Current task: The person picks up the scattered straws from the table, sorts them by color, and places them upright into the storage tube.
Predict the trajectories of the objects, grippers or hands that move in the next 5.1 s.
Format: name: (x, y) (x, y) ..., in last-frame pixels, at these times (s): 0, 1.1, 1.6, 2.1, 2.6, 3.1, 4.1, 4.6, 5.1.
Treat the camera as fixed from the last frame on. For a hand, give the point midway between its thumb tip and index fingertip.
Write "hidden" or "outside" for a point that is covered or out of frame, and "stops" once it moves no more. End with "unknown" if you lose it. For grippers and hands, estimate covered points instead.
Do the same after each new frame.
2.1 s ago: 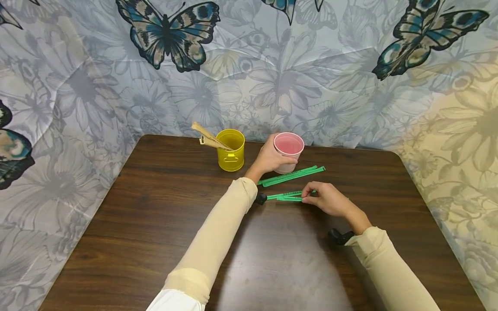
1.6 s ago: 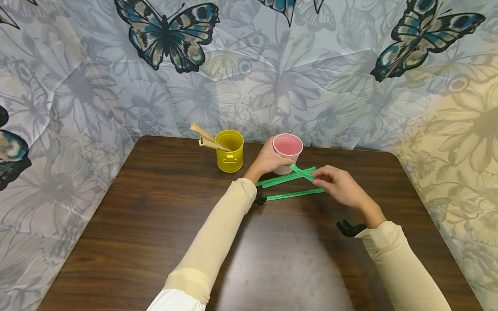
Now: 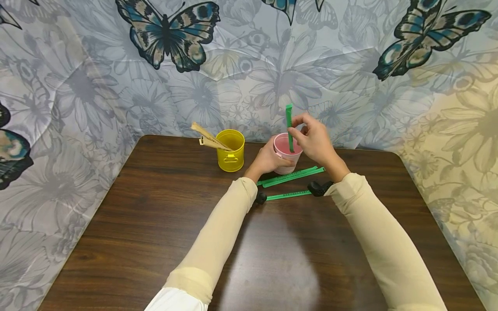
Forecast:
green wrapped straw: (290, 132) (278, 148) stops
green wrapped straw: (296, 194) (296, 194) (296, 194) (295, 195) (300, 198) (306, 191) (309, 138) (293, 128) (281, 137)
right hand: (296, 127) (301, 161) (293, 187) (289, 197) (294, 200) (307, 191) (315, 137) (299, 126) (287, 137)

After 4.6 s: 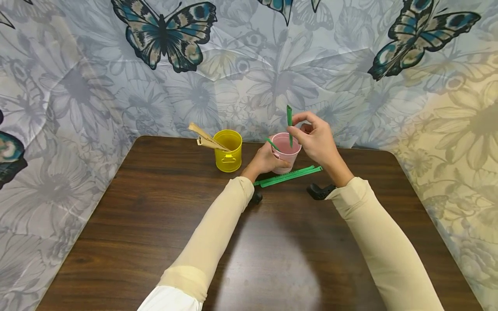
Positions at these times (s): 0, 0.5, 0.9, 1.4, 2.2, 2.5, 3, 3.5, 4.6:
green wrapped straw: (290, 128) (279, 136) (275, 141) (275, 137) stops
green wrapped straw: (291, 177) (291, 177) (291, 177) (291, 177) (291, 177) (291, 177) (293, 182) (296, 187) (311, 164)
right hand: (296, 126) (284, 136) (285, 138) (295, 149) (297, 179) (297, 181) (297, 185) (298, 190) (318, 167)

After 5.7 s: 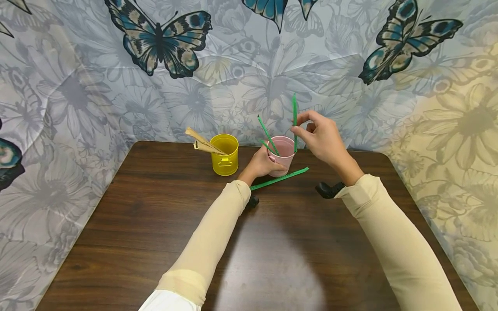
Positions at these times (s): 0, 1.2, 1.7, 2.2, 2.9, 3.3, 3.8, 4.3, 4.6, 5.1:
green wrapped straw: (296, 124) (280, 137) (271, 143) stops
green wrapped straw: (280, 179) (280, 179) (280, 179) (280, 179) (280, 179) (280, 179) (284, 185) (290, 192) (300, 192) (312, 181)
right hand: (300, 127) (286, 140) (288, 144) (294, 164) (285, 185) (286, 185) (287, 188) (292, 193) (302, 194) (316, 182)

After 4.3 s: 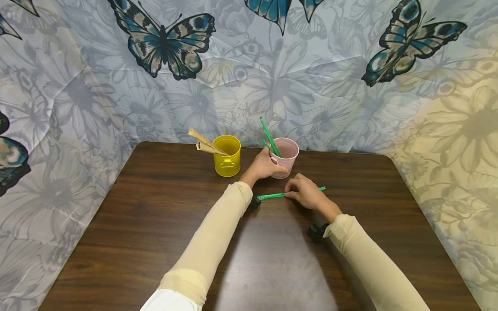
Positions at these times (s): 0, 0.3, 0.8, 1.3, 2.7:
green wrapped straw: (292, 194) (302, 194) (314, 182) (320, 165) (283, 146)
right hand: (294, 195) (304, 195) (318, 184) (324, 164) (291, 143)

